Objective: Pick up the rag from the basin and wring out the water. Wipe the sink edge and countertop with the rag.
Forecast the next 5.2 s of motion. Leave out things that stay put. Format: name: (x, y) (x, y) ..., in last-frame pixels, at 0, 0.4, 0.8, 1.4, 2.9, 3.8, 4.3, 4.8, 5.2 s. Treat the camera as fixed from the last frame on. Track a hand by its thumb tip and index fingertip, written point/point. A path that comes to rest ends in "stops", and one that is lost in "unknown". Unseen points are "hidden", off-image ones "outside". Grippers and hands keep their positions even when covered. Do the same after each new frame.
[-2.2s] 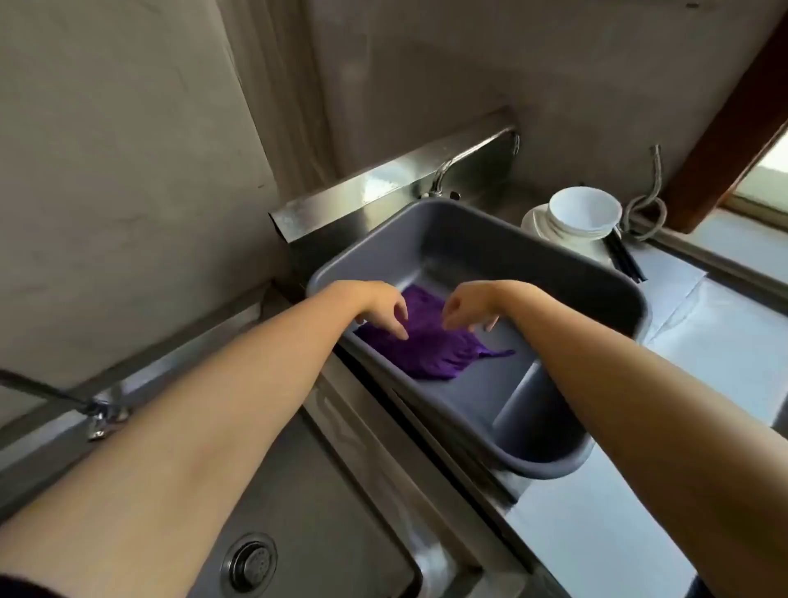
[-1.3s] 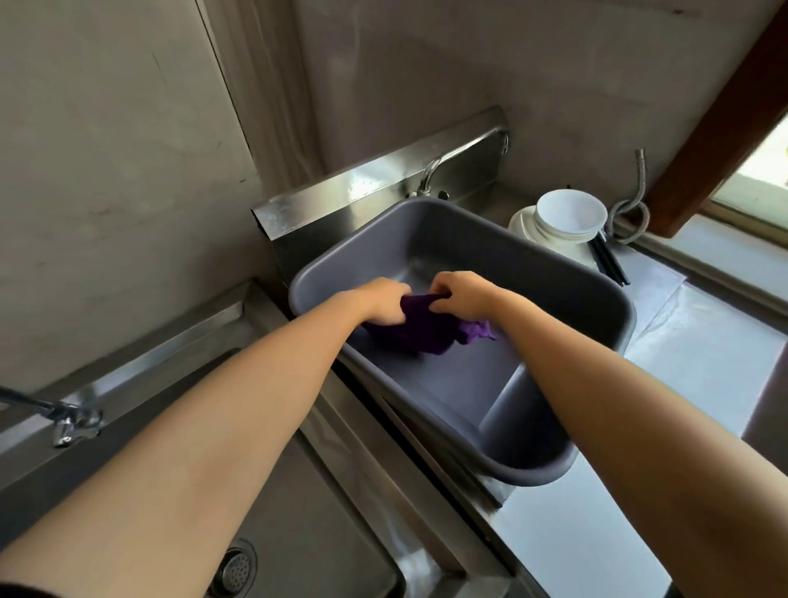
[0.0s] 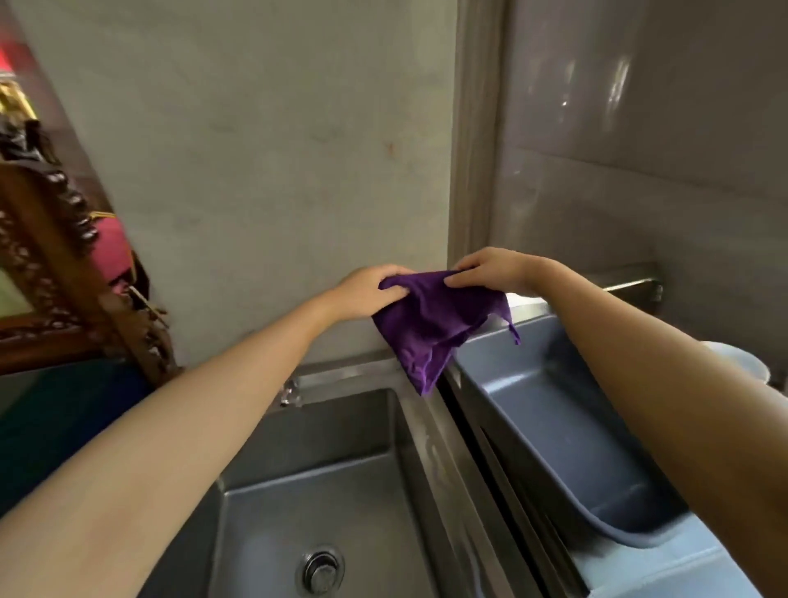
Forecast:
purple rag: (433, 318) (280, 348) (164, 402) (127, 455) (240, 400) (250, 397) (240, 400) (178, 424) (163, 446)
left hand: (407, 288)/(418, 276) (250, 315)/(262, 312) (156, 386)/(168, 393) (105, 449)/(133, 423) (165, 432)/(151, 421) (165, 432)/(149, 420) (167, 433)/(149, 421) (162, 430)/(150, 421) (154, 449)/(146, 436)
right hand: (446, 282)/(447, 289) (289, 317)/(295, 327) (170, 367)/(175, 365) (141, 459)/(147, 445) (249, 403)/(258, 388) (237, 400)/(271, 388) (227, 403)/(256, 383) (162, 432)/(179, 415) (158, 452)/(154, 448)

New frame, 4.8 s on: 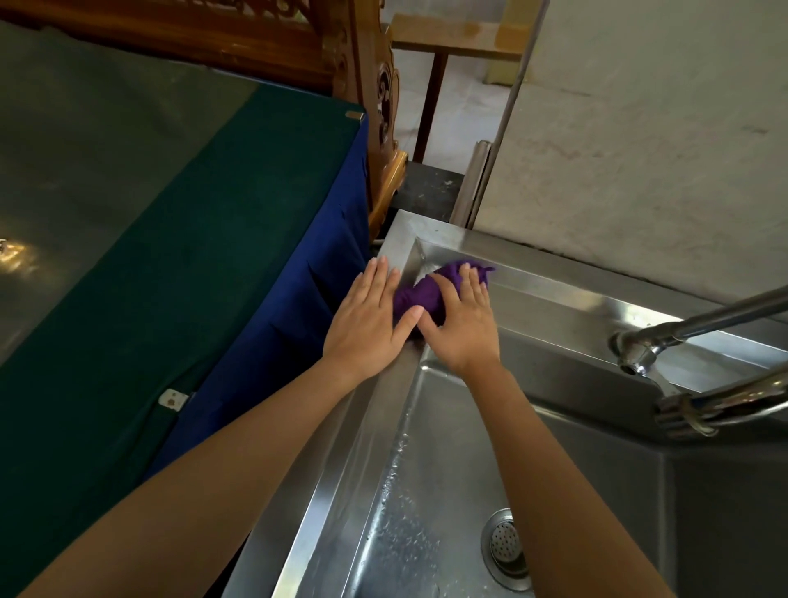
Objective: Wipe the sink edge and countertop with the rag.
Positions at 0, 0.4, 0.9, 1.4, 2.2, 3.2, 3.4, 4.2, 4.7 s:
purple rag: (433, 293) (412, 333) (407, 330) (392, 279) (376, 303) (387, 300) (384, 313) (361, 412) (342, 477)
left hand: (418, 305)/(393, 264) (406, 345)/(387, 295) (383, 387)/(355, 345) (382, 385)/(356, 342) (386, 386)/(359, 339) (365, 428)/(341, 379) (347, 462)/(324, 409) (336, 511)/(312, 446) (303, 597)/(285, 516)
right hand: (413, 303)/(432, 271) (409, 349)/(395, 323) (380, 338)/(399, 316) (380, 278)/(394, 240) (367, 311)/(397, 273) (365, 291)/(354, 268) (361, 303)/(353, 281) (317, 376)/(304, 370) (294, 427)/(286, 431)

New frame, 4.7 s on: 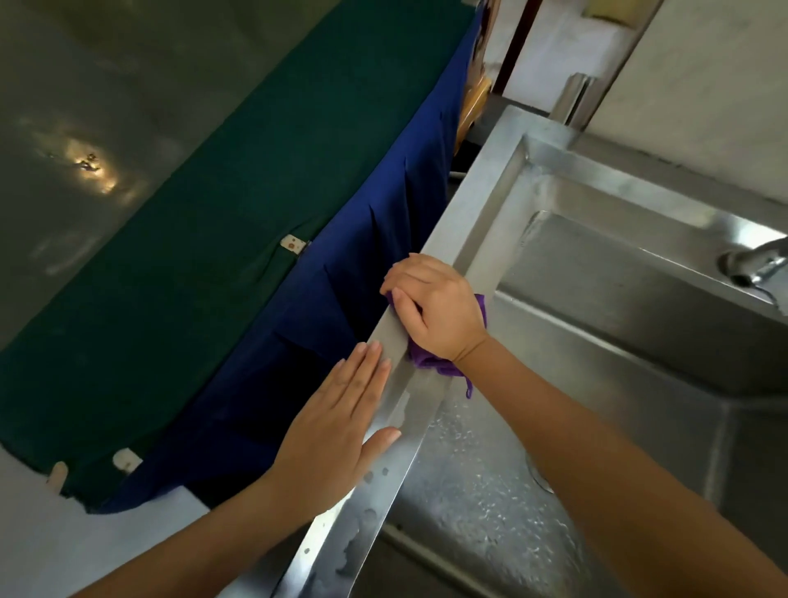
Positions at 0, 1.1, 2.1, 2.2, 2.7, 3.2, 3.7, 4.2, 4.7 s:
purple rag: (437, 333) (325, 555) outside outside outside outside outside outside outside
left hand: (398, 419)/(380, 361) outside/(260, 551) outside outside outside/(267, 560) outside/(267, 562) outside/(264, 560) outside outside
right hand: (401, 280)/(388, 289) (279, 493)/(271, 492) outside/(291, 576) outside/(314, 595) outside outside outside outside outside

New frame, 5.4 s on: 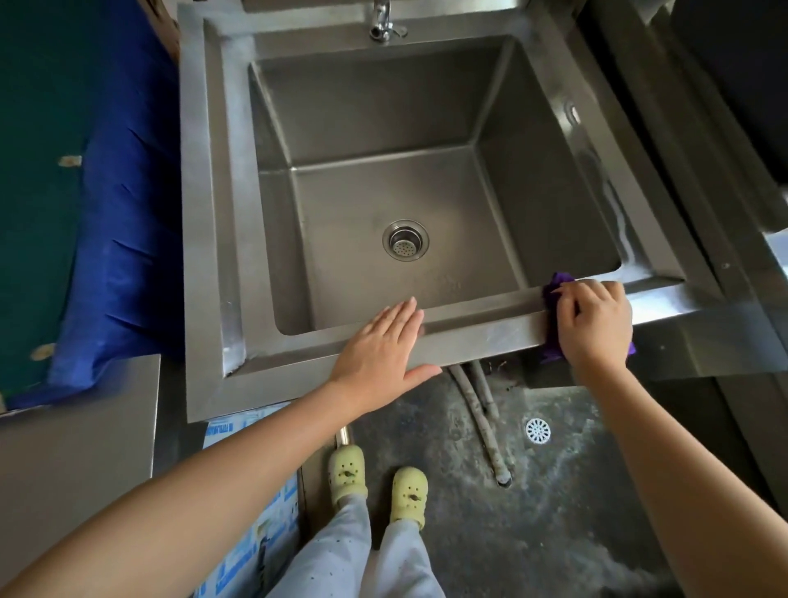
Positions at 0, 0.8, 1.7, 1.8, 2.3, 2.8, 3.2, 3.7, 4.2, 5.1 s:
purple rag: (581, 321) (551, 326) (665, 292) (675, 294) (650, 249) (643, 218) (578, 299) (497, 308) (581, 293) (625, 204)
left hand: (442, 364)/(421, 300) (441, 361)/(422, 299) (621, 313)/(599, 264) (630, 311)/(601, 262) (623, 313)/(596, 266) (600, 261)/(589, 216) (544, 310)/(544, 295) (475, 329)/(436, 315) (502, 327)/(466, 304) (634, 276)/(588, 244)
right hand: (574, 291)/(564, 297) (542, 299)/(532, 308) (656, 271)/(646, 280) (655, 262)/(651, 275) (626, 210)/(623, 213) (636, 213)/(648, 181) (594, 251)/(580, 259) (488, 318)/(484, 313) (574, 294)/(569, 291) (612, 217)/(610, 192)

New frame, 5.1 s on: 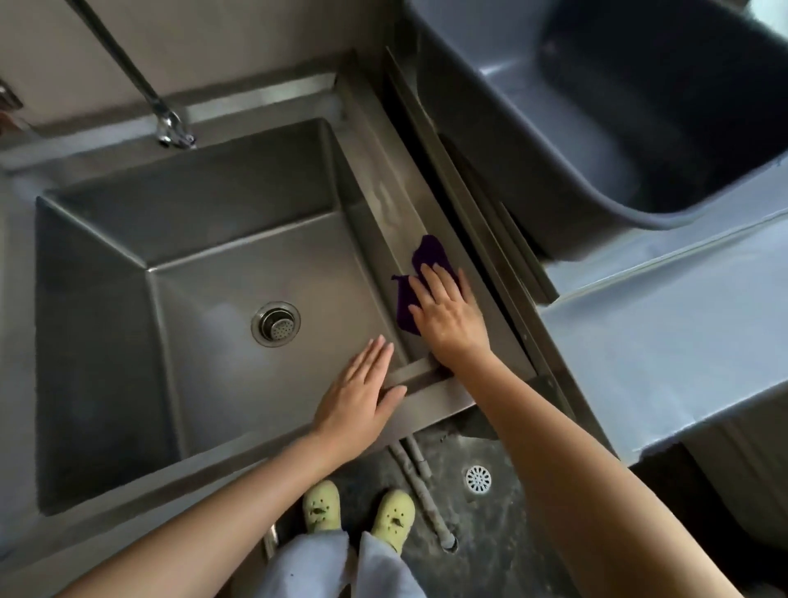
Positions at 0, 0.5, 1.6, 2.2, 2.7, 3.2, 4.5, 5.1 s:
purple rag: (427, 284) (414, 231) (406, 226) (387, 183) (366, 148) (351, 121) (319, 94) (294, 107)
left hand: (405, 384)/(388, 336) (392, 298)/(377, 261) (428, 219)/(438, 208) (406, 175)/(413, 171) (384, 136)/(393, 137) (365, 106)/(374, 110) (329, 91)/(340, 82) (304, 101)/(312, 94)
right hand: (413, 301)/(414, 271) (400, 243)/(416, 221) (429, 257)/(436, 243) (410, 208)/(415, 169) (386, 166)/(392, 133) (367, 136)/(378, 104) (350, 123)/(358, 87) (340, 119)/(349, 84)

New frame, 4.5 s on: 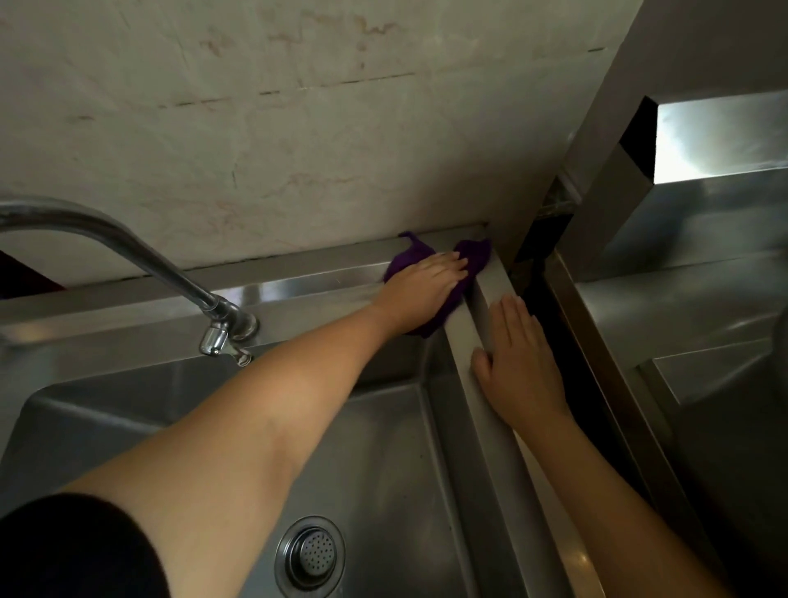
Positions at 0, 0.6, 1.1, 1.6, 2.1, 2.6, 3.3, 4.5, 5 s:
purple rag: (433, 277) (396, 293) (324, 322) (340, 375) (334, 348) (252, 246) (246, 306) (295, 291) (412, 296)
left hand: (450, 279)/(464, 264) (413, 290)/(423, 277) (348, 316)/(352, 311) (346, 342)/(348, 339) (306, 323)/(320, 305) (143, 310)/(147, 289) (204, 323)/(220, 311) (211, 262)/(217, 278) (211, 263)/(223, 275)
right hand: (478, 342)/(498, 292) (464, 332)/(483, 282) (468, 334)/(485, 286) (467, 334)/(483, 291) (314, 353)/(311, 314) (258, 284)/(230, 241) (241, 299)/(220, 295) (295, 313)/(275, 299) (392, 321)/(395, 287)

